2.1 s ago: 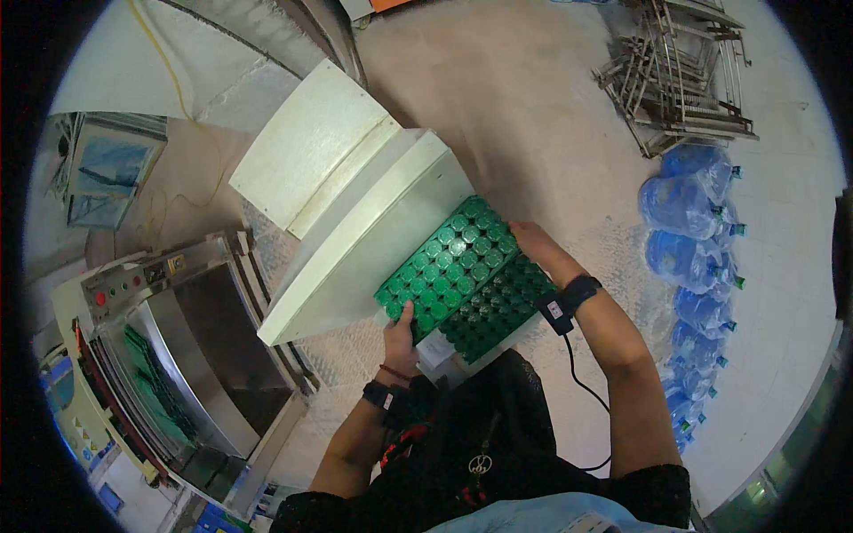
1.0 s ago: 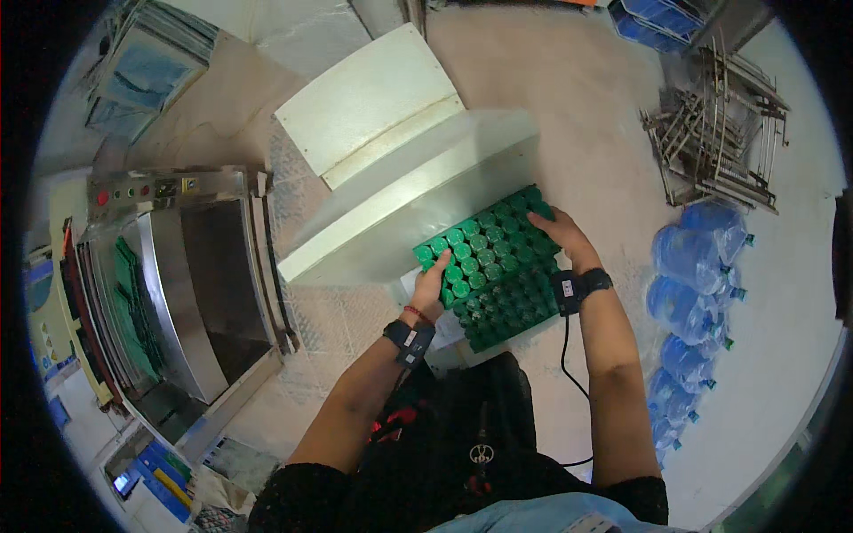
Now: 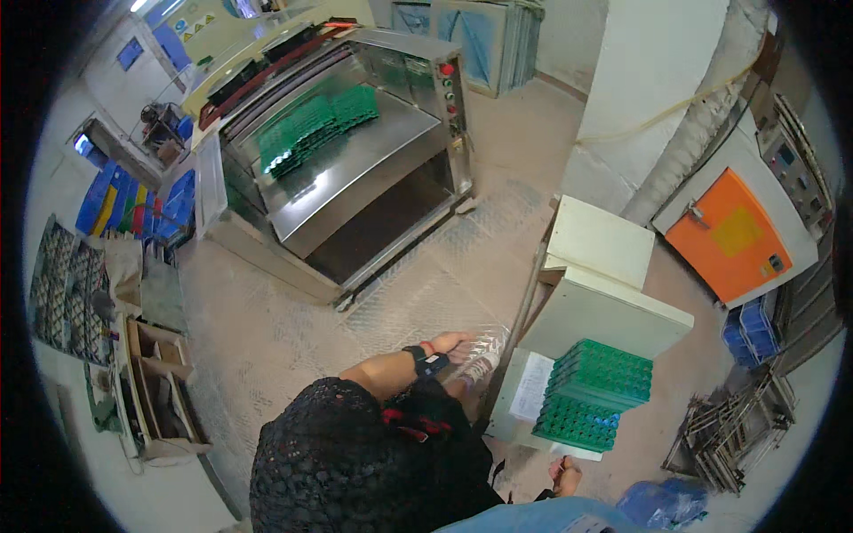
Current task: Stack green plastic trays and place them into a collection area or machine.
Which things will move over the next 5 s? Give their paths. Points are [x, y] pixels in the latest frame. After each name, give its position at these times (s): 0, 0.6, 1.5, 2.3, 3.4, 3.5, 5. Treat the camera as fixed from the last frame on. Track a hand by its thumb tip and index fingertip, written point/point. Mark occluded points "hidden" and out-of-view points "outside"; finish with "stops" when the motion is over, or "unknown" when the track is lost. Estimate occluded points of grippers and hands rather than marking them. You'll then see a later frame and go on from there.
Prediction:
stack of green trays: hidden hidden [332, 107] [337, 128] [328, 131] [328, 132] [327, 168]
left hand: [473, 334]/[469, 346] [412, 292]/[423, 300] [322, 189]/[333, 187] [318, 161]/[335, 170] [315, 150]/[323, 153] [315, 151]/[323, 154] [305, 192]/[295, 184]
right hand: [568, 458]/[561, 462] [566, 389]/[557, 390] [402, 153]/[400, 160] [319, 107]/[326, 103] [341, 110]/[358, 109] [343, 111]/[360, 109] [375, 162]/[372, 151]

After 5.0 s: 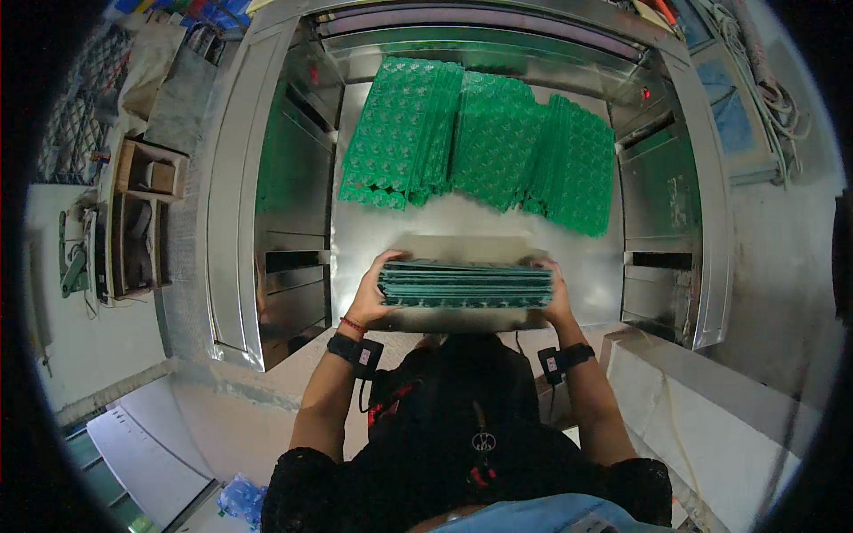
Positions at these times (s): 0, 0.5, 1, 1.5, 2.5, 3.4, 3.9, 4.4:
stack of green trays: [465, 284] [466, 280] [468, 276] [465, 278] [469, 275] [481, 377] [440, 466] [414, 522]
left hand: [410, 300]/[402, 254] [422, 307]/[394, 243] [398, 288]/[393, 237] [389, 269]/[398, 252] [387, 265]/[400, 260] [499, 337]/[496, 339] [489, 462]/[489, 452] [527, 512]/[548, 502]
right hand: [525, 291]/[536, 261] [548, 298]/[545, 254] [581, 277]/[547, 240] [544, 262]/[532, 251] [484, 297]/[476, 253] [466, 408]/[492, 398] [423, 475]/[439, 473] [405, 528]/[406, 521]

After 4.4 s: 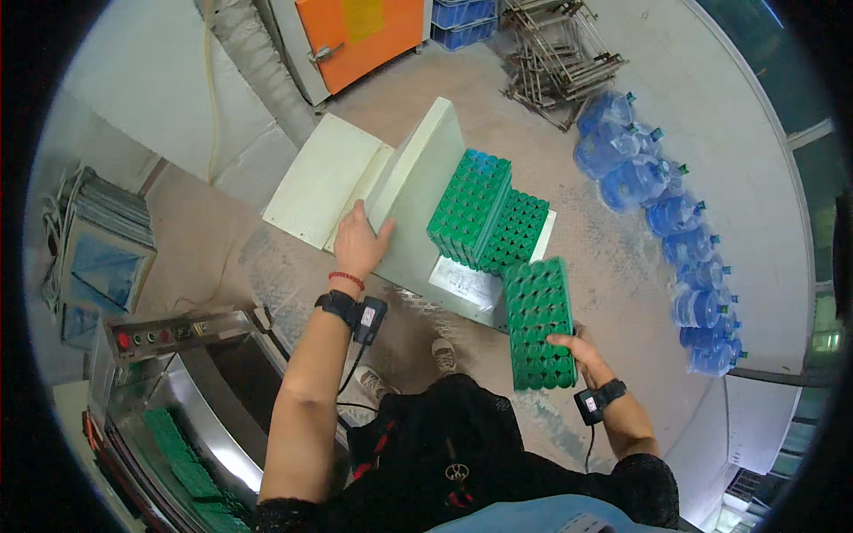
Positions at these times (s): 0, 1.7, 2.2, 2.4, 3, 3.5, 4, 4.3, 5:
stack of green trays: [540, 324] [514, 230] [514, 230] [514, 230] hidden hidden hidden hidden hidden
left hand: [389, 223]/[358, 207] [390, 231]/[361, 229] [306, 316]/[297, 316] [252, 382]/[253, 382] [261, 531]/outside outside/[260, 526] outside [249, 530]/[270, 529] [245, 526]/[271, 524]
right hand: [550, 338]/[552, 325] [538, 223]/[546, 217] [442, 319]/[443, 307] [420, 310]/[421, 303] [251, 396]/[251, 388] [209, 418]/[209, 415] [210, 478]/[210, 473] [240, 507]/[224, 486] [245, 512]/[228, 488]

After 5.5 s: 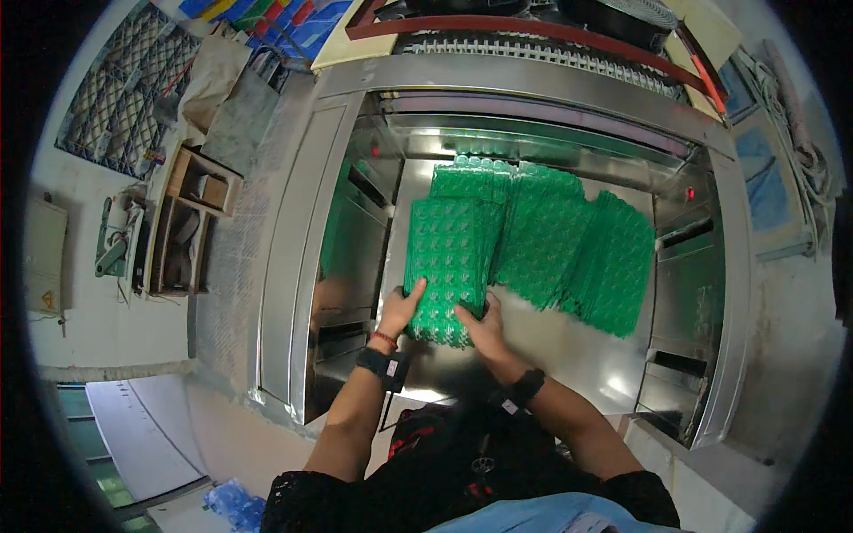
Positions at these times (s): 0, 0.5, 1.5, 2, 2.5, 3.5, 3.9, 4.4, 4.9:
stack of green trays: [446, 269] [451, 287] [449, 327] [453, 340] [467, 348] [466, 351] [468, 347] [468, 348] [472, 376]
left hand: [423, 282]/[408, 292] [436, 313]/[437, 313] [490, 383]/[500, 379] [387, 327]/[373, 304] [403, 327]/[410, 308] [392, 314]/[409, 304] [391, 311]/[406, 304] [383, 304]/[399, 300] [400, 295]/[419, 297]
right hand: [456, 306]/[478, 290] [481, 307]/[471, 299] [511, 360]/[507, 310] [505, 369]/[499, 325] [527, 369]/[545, 324] [511, 365]/[542, 321] [493, 355]/[487, 323] [482, 357]/[482, 321] [467, 382]/[479, 355]

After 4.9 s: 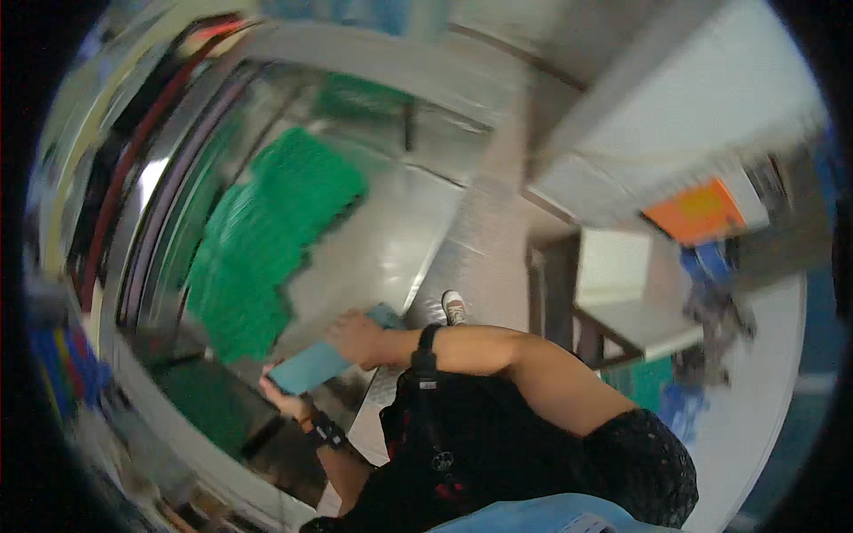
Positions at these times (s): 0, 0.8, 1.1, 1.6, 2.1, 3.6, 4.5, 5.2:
stack of green trays: [333, 352] [558, 394] [608, 444] [643, 453] [647, 409] [656, 391] hidden hidden
single green tray: [244, 328] [244, 328] [244, 328] [244, 328] [244, 328] [244, 328] [251, 322] [246, 284]
left hand: [260, 381]/[271, 366] [522, 340]/[521, 338] [604, 401]/[596, 398] [638, 354]/[644, 328] [635, 354]/[639, 329] [411, 296]/[398, 294] [276, 321]/[284, 323] [272, 331]/[277, 336]
right hand: [360, 355]/[333, 336] [539, 419]/[553, 396] [582, 467]/[596, 451] [630, 469]/[624, 463] [634, 419]/[629, 416] [625, 353]/[625, 348] [469, 256]/[468, 247] [483, 164]/[492, 160]

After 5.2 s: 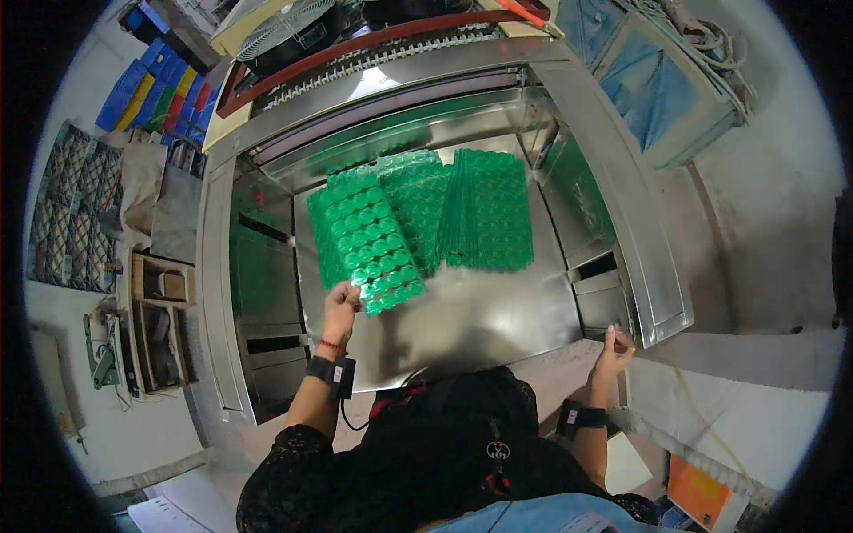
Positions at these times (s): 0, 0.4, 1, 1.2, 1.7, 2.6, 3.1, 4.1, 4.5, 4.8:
single green tray: [372, 241] [386, 216] [401, 215] [395, 216] [395, 216] [395, 216] hidden hidden hidden hidden
stack of green trays: [488, 211] [488, 211] [488, 211] [488, 211] [489, 222] [494, 322] [493, 343] [469, 319] [461, 306] [467, 302]
left hand: [357, 287]/[358, 294] [372, 244]/[356, 236] [420, 264]/[414, 236] [405, 267]/[401, 241] [412, 267]/[406, 239] [430, 295]/[412, 265] [468, 347]/[453, 313] [510, 374]/[506, 355] [412, 333]/[397, 316] [427, 290]/[412, 265]
right hand: [610, 329]/[618, 330] [607, 346]/[617, 337] [531, 329]/[536, 314] [491, 259]/[496, 241] [469, 153]/[485, 146] [488, 256]/[507, 246] [535, 361]/[539, 356] [521, 345]/[520, 325] [508, 330]/[501, 289] [504, 333]/[503, 287]

